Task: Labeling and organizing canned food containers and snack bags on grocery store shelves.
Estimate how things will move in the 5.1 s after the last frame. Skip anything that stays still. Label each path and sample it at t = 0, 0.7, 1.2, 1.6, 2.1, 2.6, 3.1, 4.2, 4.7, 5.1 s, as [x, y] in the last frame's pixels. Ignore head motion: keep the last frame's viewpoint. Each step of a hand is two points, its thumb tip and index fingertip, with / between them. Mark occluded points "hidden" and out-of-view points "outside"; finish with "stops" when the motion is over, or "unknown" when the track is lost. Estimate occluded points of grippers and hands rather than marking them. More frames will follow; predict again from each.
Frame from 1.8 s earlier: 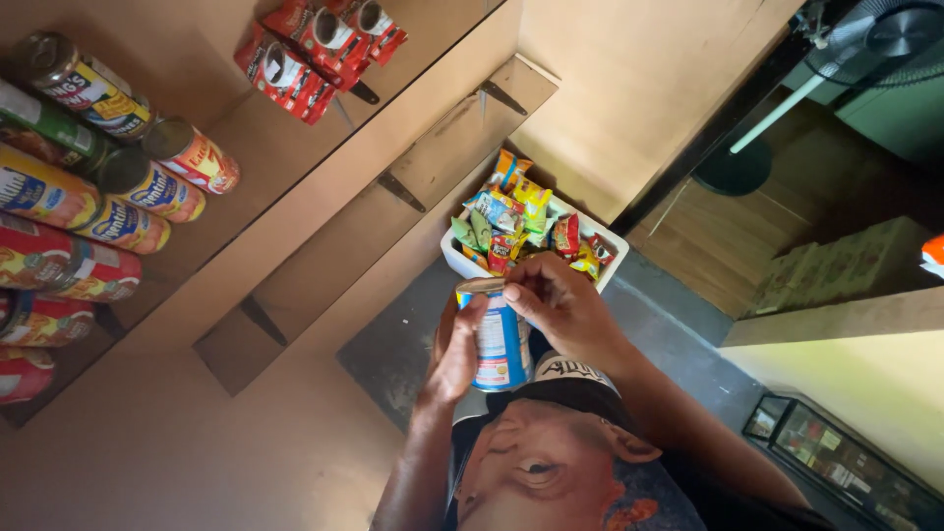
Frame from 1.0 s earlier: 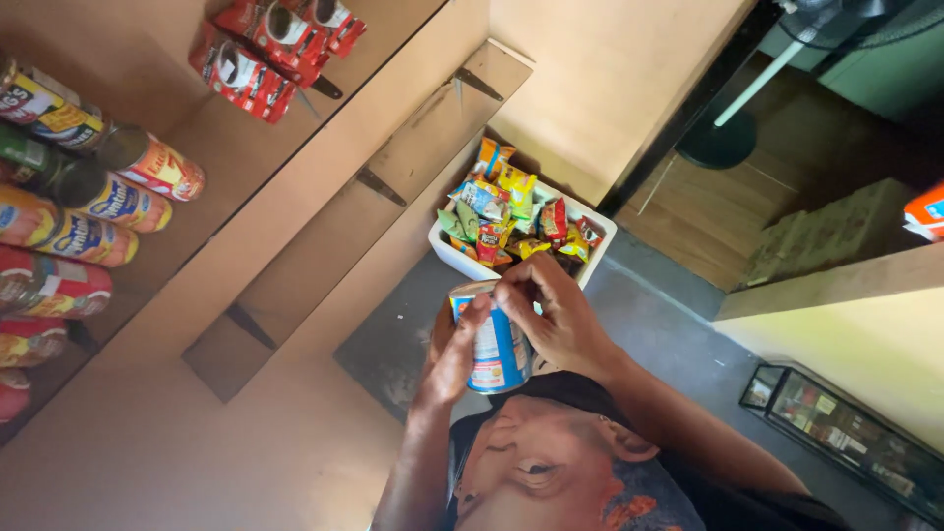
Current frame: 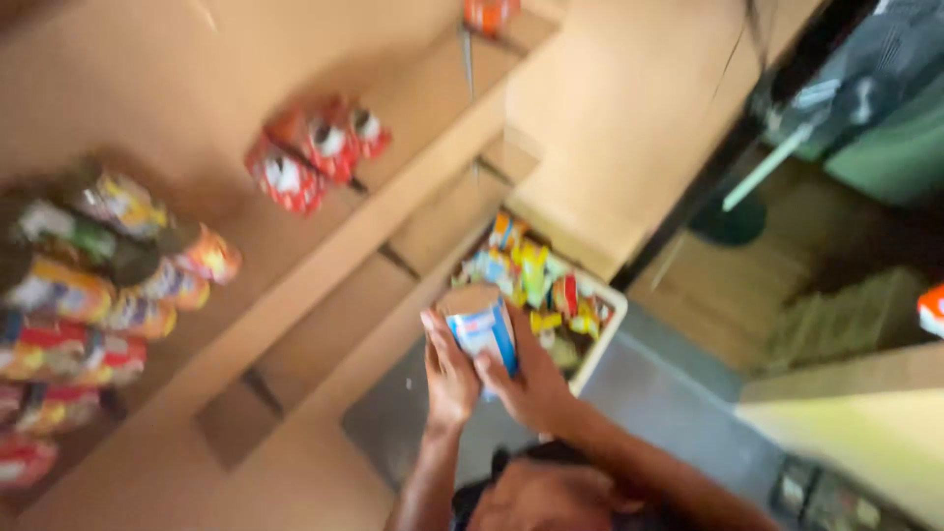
blue Angel milk can: [482, 333] [514, 281] [543, 219] [526, 148] [445, 28] [417, 8] [421, 17] hidden hidden hidden
left hand: [437, 333]/[431, 308] [503, 234]/[506, 209] [547, 179]/[499, 156] [548, 140]/[471, 89] [477, 56]/[423, 17] [448, 30]/[413, 2] [443, 45]/[387, 17] [564, 388]/[564, 386] [539, 369]/[539, 369] [554, 350]/[555, 351]
right hand: [479, 358]/[506, 297] [542, 254]/[497, 270] [572, 229]/[541, 221] [518, 210]/[523, 124] [458, 92]/[450, 21] [437, 55]/[439, 5] [437, 58]/[443, 14] [608, 405]/[606, 399] [567, 367]/[569, 362] [554, 312]/[552, 314]

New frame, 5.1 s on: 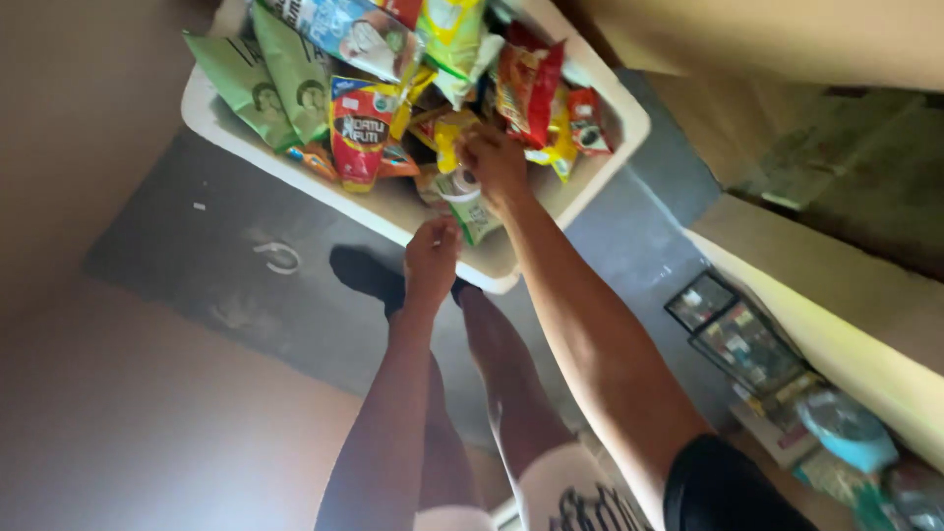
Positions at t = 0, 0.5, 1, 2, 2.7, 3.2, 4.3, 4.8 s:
blue Angel milk can: hidden hidden hidden [442, 215] [440, 268] [434, 291] outside outside
roll of white sticker labels: [462, 183] [462, 183] [462, 183] [462, 183] [463, 180] [443, 200] outside outside
small yellow and brown snack bag: [447, 136] [459, 149] [439, 142] [409, 147] stops
left hand: [457, 234]/[460, 232] [444, 124]/[449, 125] [430, 156]/[433, 162] [421, 170]/[435, 166] [414, 217]/[434, 229] [427, 234]/[438, 233] outside outside
right hand: [467, 136]/[463, 140] [480, 102]/[477, 96] [482, 99]/[470, 93] [464, 240]/[451, 247] [467, 198]/[470, 174] [453, 216]/[462, 217] outside outside

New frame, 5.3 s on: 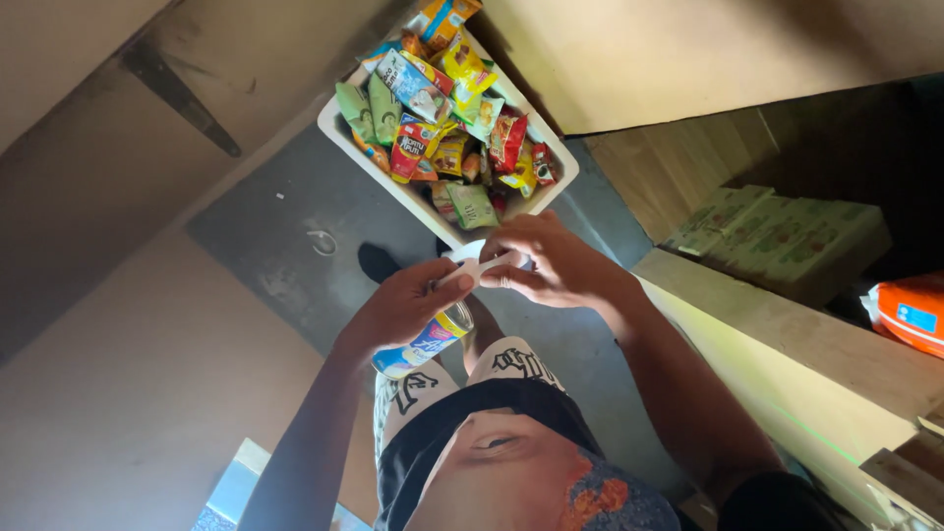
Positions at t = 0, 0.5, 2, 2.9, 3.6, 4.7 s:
blue Angel milk can: [423, 341] [432, 338] [415, 329] [429, 367] [436, 446] [385, 459]
roll of white sticker labels: [472, 264] [469, 274] [415, 254] [439, 283] [462, 351] [419, 408]
left hand: [468, 283]/[466, 290] [465, 285]/[473, 285] [404, 262]/[417, 270] [447, 295]/[457, 285] [468, 366]/[491, 337] [414, 343]/[417, 390]
right hand: [488, 281]/[491, 266] [487, 270]/[485, 271] [483, 193]/[481, 187] [470, 264]/[468, 256] [481, 317]/[478, 305] [452, 415]/[463, 397]

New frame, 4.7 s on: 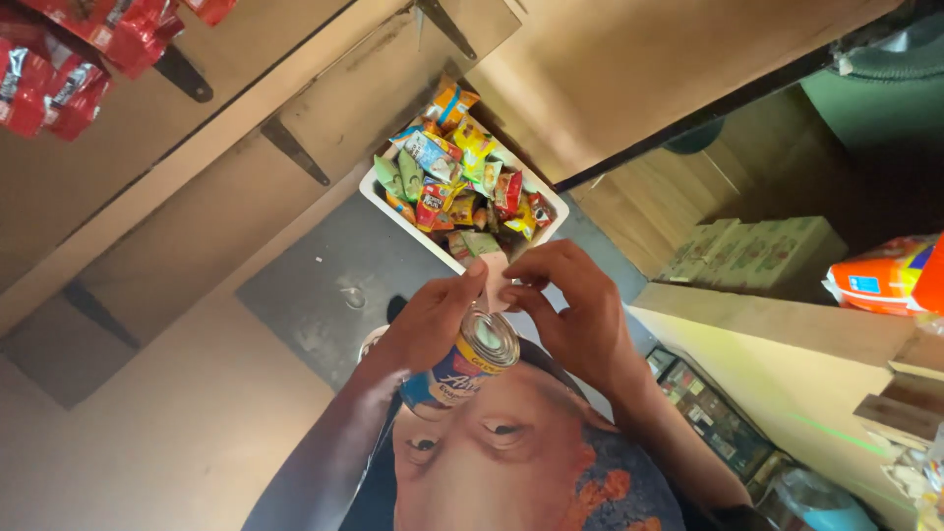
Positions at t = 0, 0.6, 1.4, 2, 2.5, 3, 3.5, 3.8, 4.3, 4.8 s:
blue Angel milk can: [459, 367] [486, 363] [490, 366] [484, 374] [479, 374] [474, 379] [470, 380] [469, 380] [463, 378] [459, 377]
roll of white sticker labels: [493, 280] [524, 271] [528, 277] [529, 290] [526, 289] [522, 291] [519, 294] [517, 293] [512, 294] [509, 292]
left hand: [475, 274]/[476, 319] [512, 278]/[530, 313] [516, 278]/[515, 333] [523, 288]/[509, 344] [526, 287]/[507, 339] [526, 288]/[503, 337] [524, 288]/[500, 337] [522, 289]/[502, 336] [517, 286]/[491, 340] [513, 285]/[490, 337]
right hand: [511, 293]/[518, 271] [554, 272]/[566, 256] [539, 310]/[551, 288] [541, 318]/[557, 295] [542, 322]/[542, 294] [543, 324]/[544, 306] [536, 323]/[535, 294] [536, 324]/[533, 303] [531, 322]/[531, 295] [529, 324]/[528, 295]

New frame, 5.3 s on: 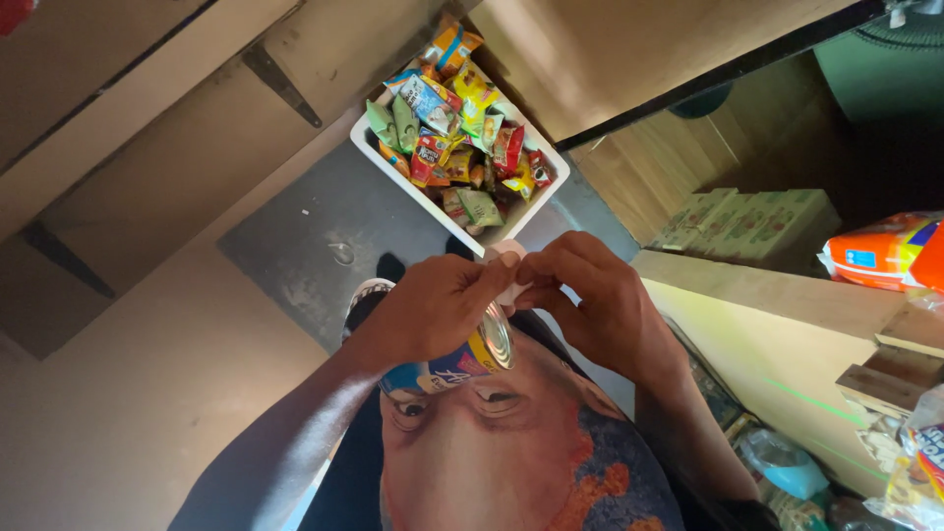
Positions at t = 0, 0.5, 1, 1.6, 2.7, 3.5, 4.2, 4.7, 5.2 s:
blue Angel milk can: [447, 354] [441, 353] [439, 354] [441, 354] [438, 355] [459, 329] [461, 334] stops
roll of white sticker labels: [506, 267] [500, 263] [500, 266] [507, 269] [497, 262] [474, 219] [478, 223] [490, 227] [491, 228]
left hand: [511, 261]/[494, 310] [503, 254]/[486, 310] [503, 256]/[482, 309] [509, 257]/[483, 307] [499, 270]/[502, 288] [500, 270]/[492, 224] [498, 274]/[490, 229] [505, 275]/[499, 230] [512, 262]/[505, 237]
right hand: [523, 299]/[525, 277] [522, 293]/[522, 267] [520, 293]/[523, 263] [518, 301]/[534, 266] [550, 272]/[544, 265] [523, 268]/[512, 274] [527, 270]/[518, 274] [525, 269]/[518, 277] [539, 262]/[536, 265]

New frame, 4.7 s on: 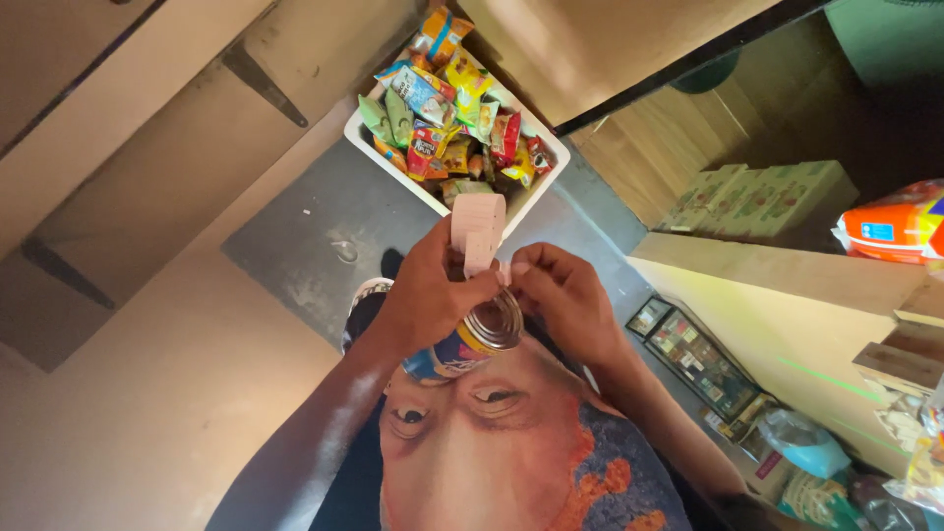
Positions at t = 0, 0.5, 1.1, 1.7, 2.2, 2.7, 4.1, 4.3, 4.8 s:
blue Angel milk can: [463, 338] [463, 334] [461, 274] [465, 225] [450, 238] [450, 250] [364, 243] [337, 244] [334, 251]
roll of white sticker labels: [478, 226] [480, 226] [487, 195] [474, 174] [452, 158] [448, 145] hidden hidden hidden
left hand: [497, 273]/[488, 227] [503, 259]/[496, 233] [475, 199]/[494, 223] [470, 178]/[485, 200] [436, 196]/[450, 200] [427, 210]/[458, 219] [334, 252]/[366, 212] [314, 247]/[347, 190] [280, 229]/[300, 163]
right hand: [519, 265]/[512, 274] [532, 257]/[530, 260] [499, 213]/[499, 209] [476, 189]/[478, 189] [454, 161]/[457, 163] [470, 166]/[472, 163] [415, 271]/[413, 263] [395, 275]/[391, 261] [320, 236]/[324, 209]

